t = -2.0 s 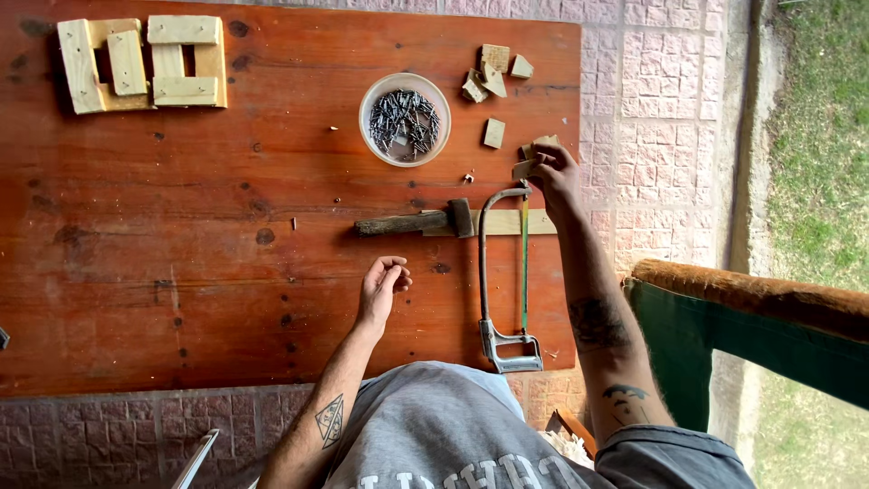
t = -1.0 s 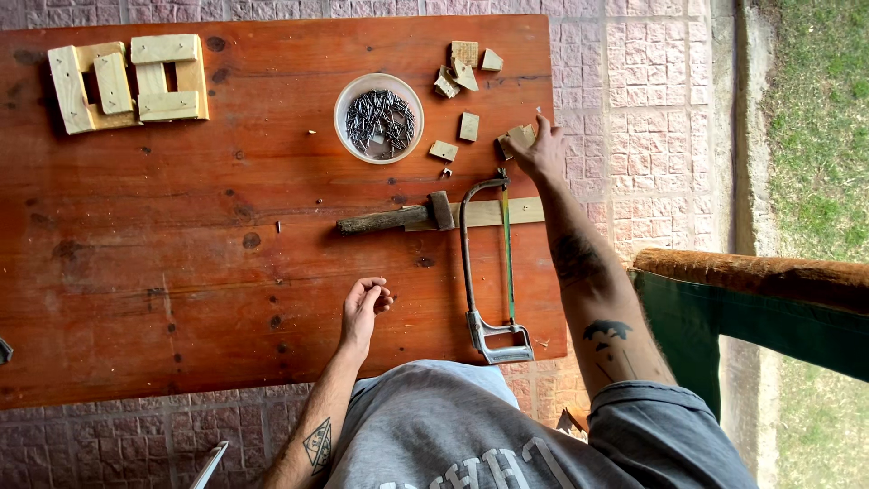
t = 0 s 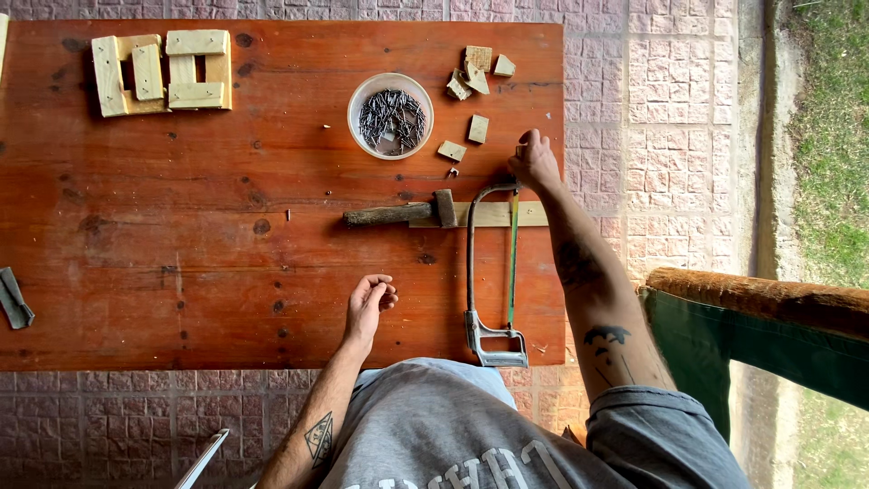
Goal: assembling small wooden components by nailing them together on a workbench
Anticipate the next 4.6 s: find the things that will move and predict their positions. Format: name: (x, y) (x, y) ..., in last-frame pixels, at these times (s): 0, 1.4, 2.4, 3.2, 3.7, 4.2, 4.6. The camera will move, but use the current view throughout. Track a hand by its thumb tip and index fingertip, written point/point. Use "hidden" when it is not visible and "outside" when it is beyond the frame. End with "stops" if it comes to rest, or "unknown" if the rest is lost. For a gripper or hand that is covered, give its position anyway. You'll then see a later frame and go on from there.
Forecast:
small wooden block: hidden (412, 314) (293, 299) (295, 309) (298, 303) (304, 284) (312, 296)
small wooden block: hidden (422, 319) (304, 298) (304, 298) (312, 291) (330, 286) (330, 286)
small wooden block: hidden (436, 322) (324, 303) (324, 303) (323, 298) (343, 289) (343, 289)
small wooden block: hidden (448, 310) (337, 304) (337, 312) (327, 305) (366, 309) (361, 302)
left hand: (383, 284)/(389, 280) (425, 326)/(417, 307) (292, 303)/(293, 287) (284, 317)/(285, 297) (280, 316)/(287, 295) (302, 305)/(294, 273) (303, 310)/(309, 290)
right hand: (514, 159)/(524, 141) (435, 326)/(441, 293) (340, 305)/(351, 281) (355, 313)/(355, 296) (336, 323)/(330, 296) (380, 308)/(382, 296) (355, 314)/(371, 292)

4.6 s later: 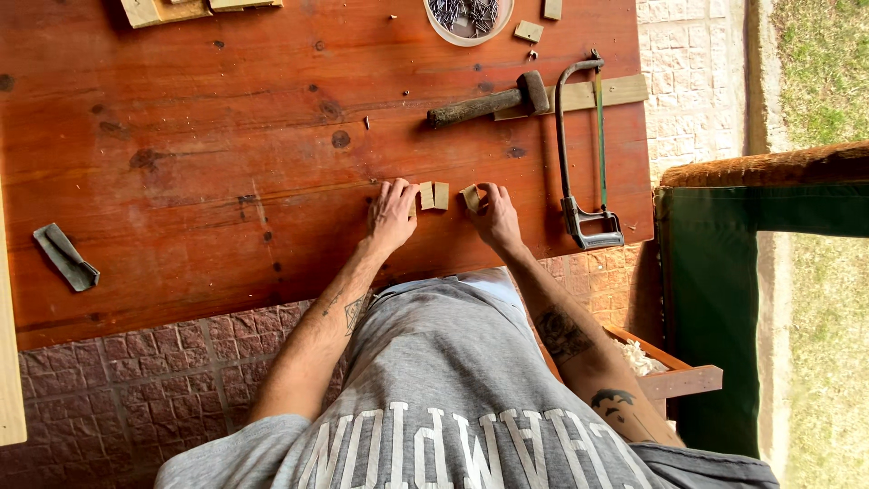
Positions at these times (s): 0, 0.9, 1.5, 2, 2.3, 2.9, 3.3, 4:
small wooden block: (411, 204) (397, 208) (395, 206) (383, 207) (374, 193) stops
small wooden block: (471, 198) (458, 190) (468, 188) (468, 188) (468, 188) (468, 188) (468, 188) (448, 196)
small wooden block: hidden hidden (524, 176) (638, 144) (623, 137) stops
left hand: (410, 217)/(415, 193) (403, 214)/(403, 196) (422, 208)/(421, 188) (438, 203)/(433, 182) (432, 196)/(429, 199) (453, 211)/(458, 200) (428, 217)/(433, 208) (398, 213)/(416, 197)
right hand: (467, 211)/(479, 187) (457, 201)/(463, 172) (515, 187)/(534, 163) (633, 142)/(640, 125) (635, 146)/(644, 112) (575, 213)/(590, 198) (584, 198)/(597, 187) (468, 207)/(457, 197)

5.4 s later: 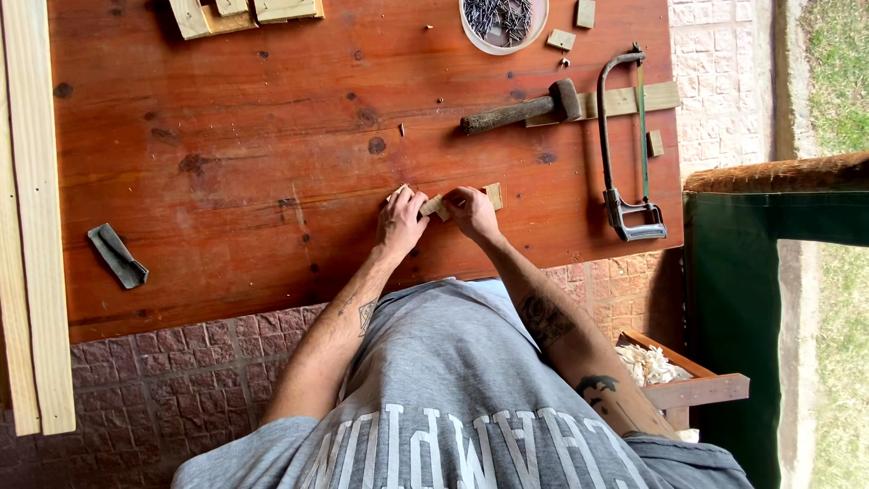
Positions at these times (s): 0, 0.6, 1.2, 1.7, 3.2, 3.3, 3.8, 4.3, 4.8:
small metal nail: hidden hidden hidden hidden hidden hidden hidden (502, 11) (457, 194)
left hand: (426, 220)/(424, 202) (430, 213)/(438, 200) (431, 210)/(435, 199) (427, 209)/(435, 194) (442, 222)/(438, 205) (446, 225)/(441, 207) (447, 217)/(443, 199) (446, 217)/(441, 199) (448, 218)/(448, 213)
right hand: (443, 202)/(445, 198) (442, 201)/(445, 198) (441, 198)/(444, 196) (441, 198)/(444, 196) (509, 66)/(509, 62) (521, 30)/(518, 29) (495, 21)/(503, 19) (499, 15)/(503, 9) (452, 195)/(454, 189)

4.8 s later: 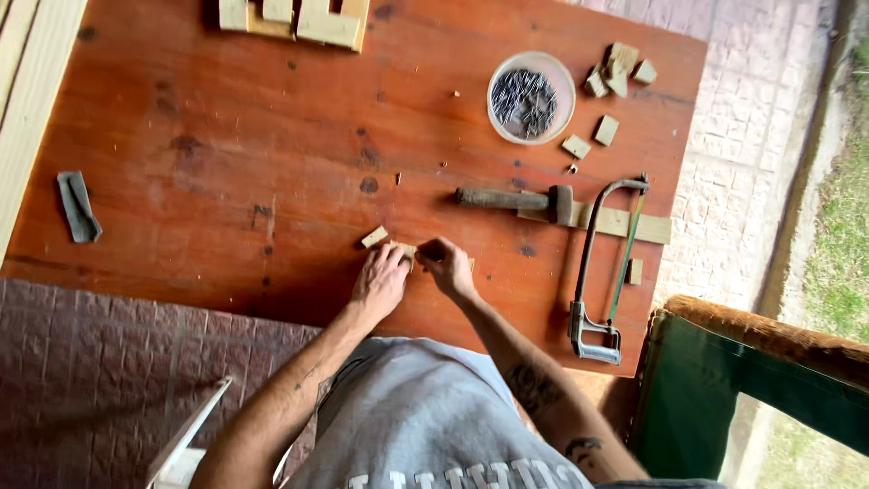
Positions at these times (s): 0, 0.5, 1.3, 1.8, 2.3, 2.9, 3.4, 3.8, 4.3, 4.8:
small metal nail: (420, 255) (422, 253) (410, 256) (402, 254) (401, 254) (406, 254) (405, 255) (413, 251) (404, 251) (405, 251)
left hand: (403, 276)/(404, 271) (398, 269)/(397, 270) (396, 252)/(399, 252) (400, 256)/(399, 252) stops
right hand: (414, 255)/(418, 249) (411, 249)/(413, 243) (411, 256)/(410, 258) (406, 258)/(402, 259) (407, 259)/(401, 258) (407, 261)/(407, 249) stops

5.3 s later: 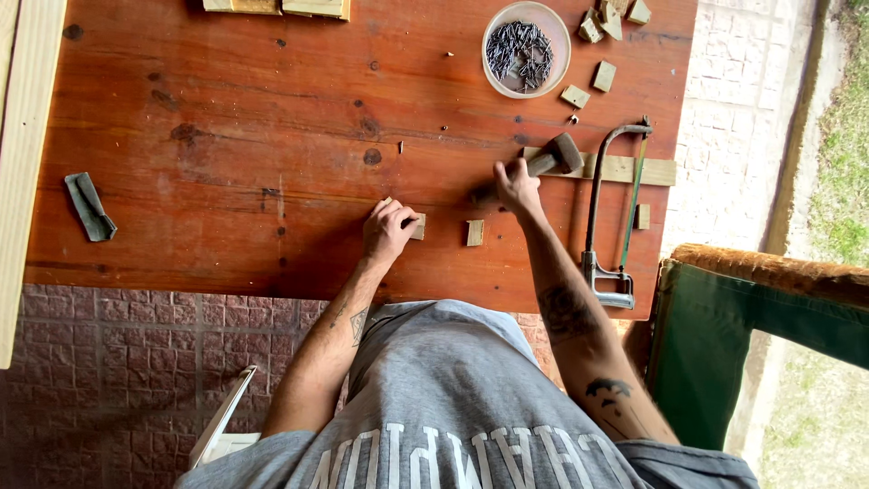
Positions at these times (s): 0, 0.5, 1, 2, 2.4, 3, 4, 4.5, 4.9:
small sledge hammer: (531, 168) (558, 183) (452, 243) (440, 247) (444, 248) (438, 249) (451, 248) (450, 248) (453, 237)
right hand: (488, 161)/(503, 168) (548, 210)/(567, 174) (442, 251)/(454, 262) (427, 258)/(439, 268) (430, 255)/(441, 271) (424, 257)/(436, 271) (437, 253)/(447, 271) (436, 254)/(445, 272) (430, 252)/(443, 256)

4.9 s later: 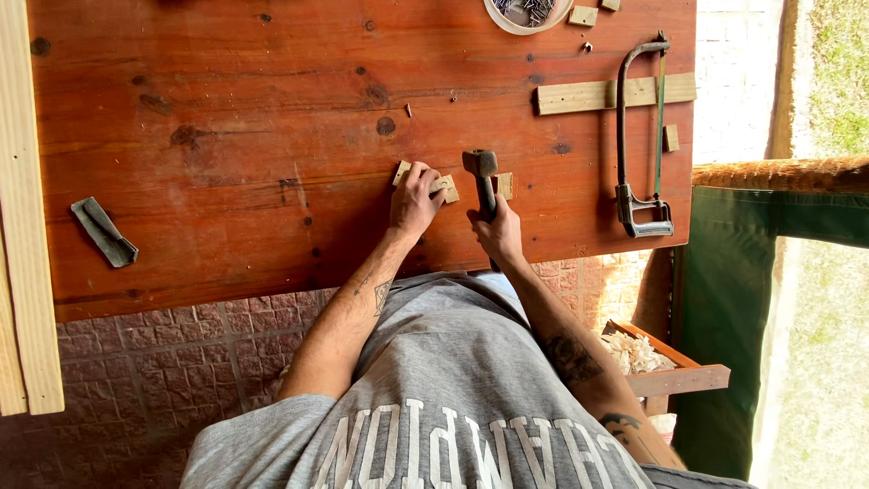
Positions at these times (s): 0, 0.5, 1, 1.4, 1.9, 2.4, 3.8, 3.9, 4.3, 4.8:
small sledge hammer: (486, 194) (465, 169) (469, 167) (469, 166) (469, 166) (472, 166) (527, 200) (531, 200) (561, 178) (569, 180)
left hand: (443, 194)/(438, 180) (442, 189)/(436, 176) (438, 188)/(438, 174) (433, 201)/(438, 188) (438, 218)/(442, 196) (440, 219)/(445, 194) (458, 206)/(454, 180) (452, 203)/(454, 182) (443, 192)/(451, 181) (447, 200)/(453, 179)
right hand: (469, 212)/(483, 214) (451, 185)/(465, 186) (452, 182)/(465, 185) (451, 182)/(464, 184) (450, 182)/(464, 184) (455, 183)/(466, 184) (512, 218)/(524, 218) (515, 217)/(527, 218) (551, 186)/(570, 179) (480, 188)/(474, 179)

